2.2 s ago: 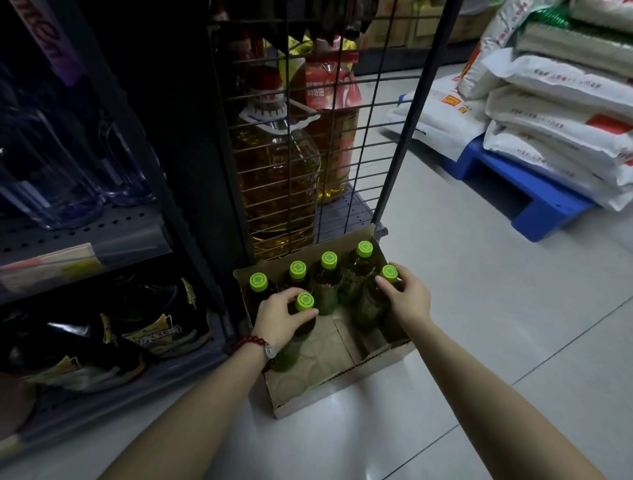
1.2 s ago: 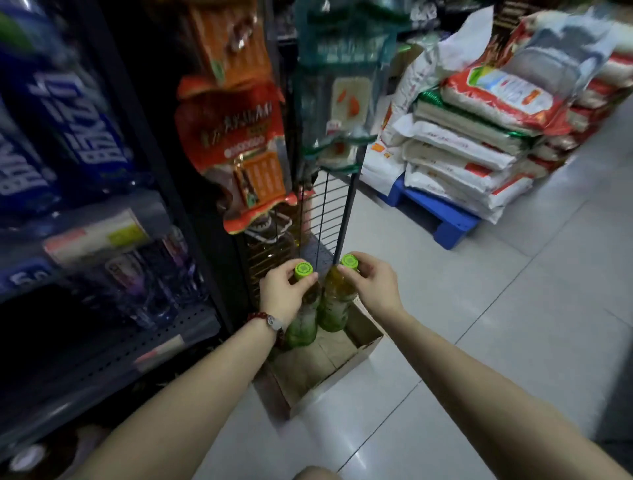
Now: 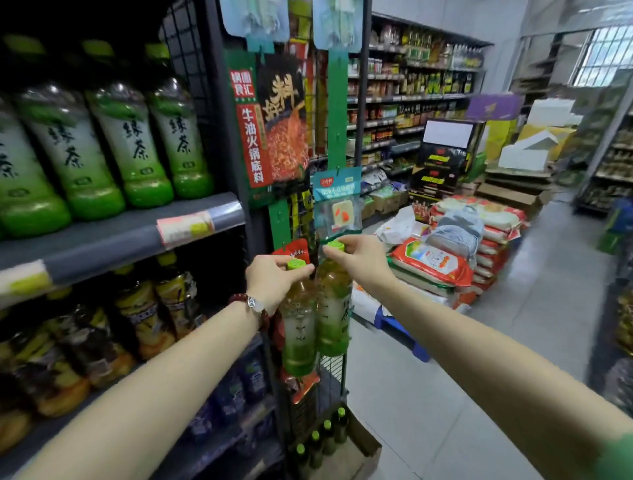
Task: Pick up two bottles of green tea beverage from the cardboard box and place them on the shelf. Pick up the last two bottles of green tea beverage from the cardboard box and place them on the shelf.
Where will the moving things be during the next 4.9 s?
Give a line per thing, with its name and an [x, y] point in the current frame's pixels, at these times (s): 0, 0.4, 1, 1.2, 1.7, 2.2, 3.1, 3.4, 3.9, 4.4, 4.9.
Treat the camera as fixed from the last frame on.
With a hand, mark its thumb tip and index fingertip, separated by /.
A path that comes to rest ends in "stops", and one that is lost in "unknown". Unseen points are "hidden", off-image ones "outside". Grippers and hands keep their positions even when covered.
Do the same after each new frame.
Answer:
green tea bottle: [299, 321] [244, 289] [23, 213] outside outside outside outside outside outside outside outside
green tea bottle: [333, 301] [285, 264] [112, 188] [6, 172] outside outside outside outside outside outside outside
left hand: [315, 264]/[304, 265] [250, 214]/[240, 220] [12, 73]/outside outside outside outside outside outside outside outside outside
right hand: [322, 244]/[327, 250] [256, 194]/[270, 201] [11, 52]/[65, 83] outside outside outside outside outside outside outside [11, 248]/[26, 194]

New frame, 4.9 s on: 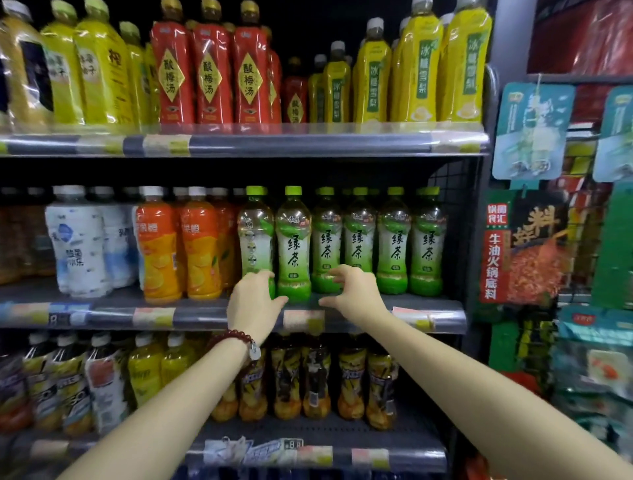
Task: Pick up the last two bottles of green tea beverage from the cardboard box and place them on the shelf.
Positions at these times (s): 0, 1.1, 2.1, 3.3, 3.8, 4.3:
left hand: [287, 293]/[270, 273] outside/[500, 476] outside outside outside outside
right hand: [316, 298]/[330, 269] outside outside outside outside outside

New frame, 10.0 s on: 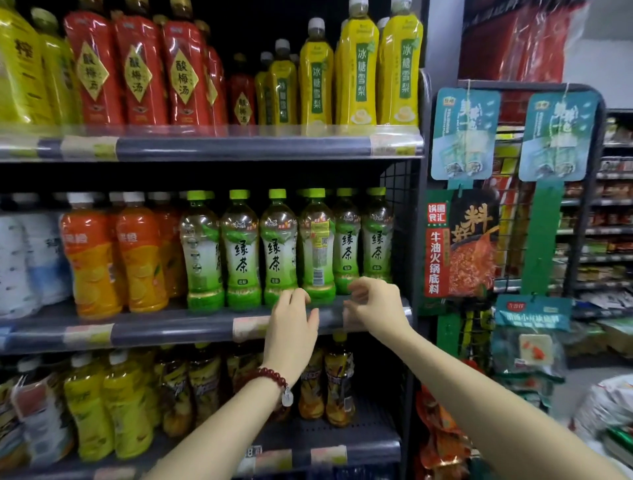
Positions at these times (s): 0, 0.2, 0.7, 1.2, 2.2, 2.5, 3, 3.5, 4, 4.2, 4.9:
left hand: [315, 302]/[309, 296] [352, 323]/[343, 327] [414, 384]/[407, 385] outside outside outside outside outside outside outside outside
right hand: [346, 302]/[348, 287] [375, 317]/[376, 306] [442, 373]/[448, 362] outside outside outside outside outside outside outside outside

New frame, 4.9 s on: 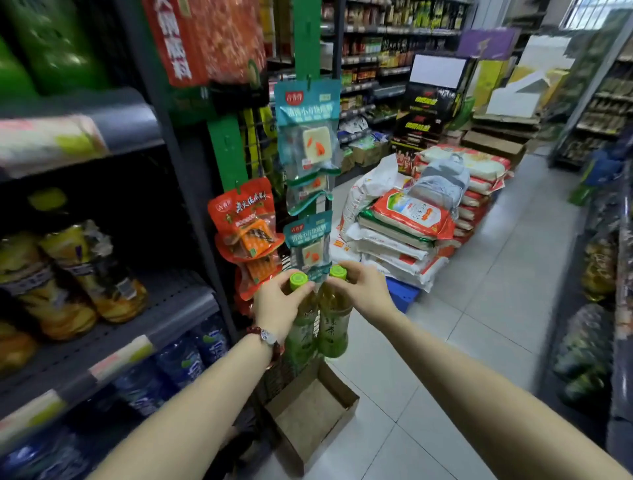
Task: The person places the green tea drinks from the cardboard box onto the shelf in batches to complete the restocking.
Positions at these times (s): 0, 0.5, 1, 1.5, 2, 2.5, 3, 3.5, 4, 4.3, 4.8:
green tea bottle: [301, 321] [249, 249] [81, 163] outside outside outside outside outside outside outside outside
green tea bottle: [334, 313] [299, 234] [174, 136] outside outside outside outside outside outside outside outside
left hand: [314, 280]/[309, 277] [255, 168]/[245, 173] outside unknown
right hand: [325, 276]/[326, 274] [268, 166]/[276, 174] outside unknown

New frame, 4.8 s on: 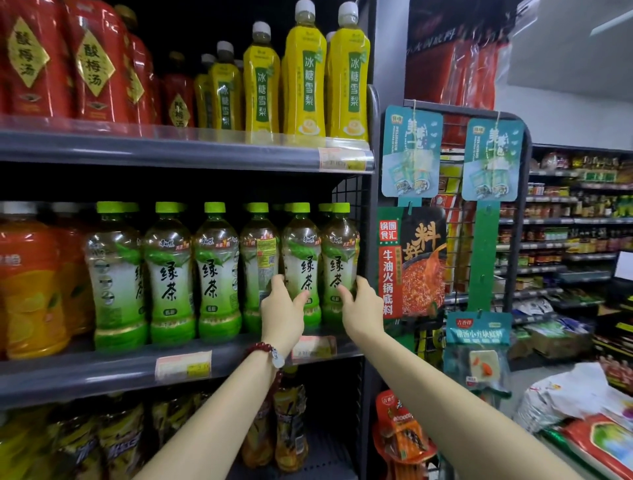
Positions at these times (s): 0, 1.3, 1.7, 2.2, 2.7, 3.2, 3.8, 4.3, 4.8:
left hand: [304, 287]/[282, 271] [286, 296]/[278, 284] [235, 299]/[229, 287] [226, 297]/[201, 287] [224, 299]/[202, 287] [223, 297]/[203, 289] [227, 298]/[204, 296] [215, 312]/[199, 294] [141, 326]/[136, 310]
right hand: [343, 281]/[351, 279] [341, 295]/[347, 294] [299, 299]/[302, 284] [238, 283]/[264, 278] [253, 280]/[267, 278] [246, 282]/[270, 273] [251, 285]/[271, 288] [252, 304]/[270, 295] [196, 320]/[213, 295]

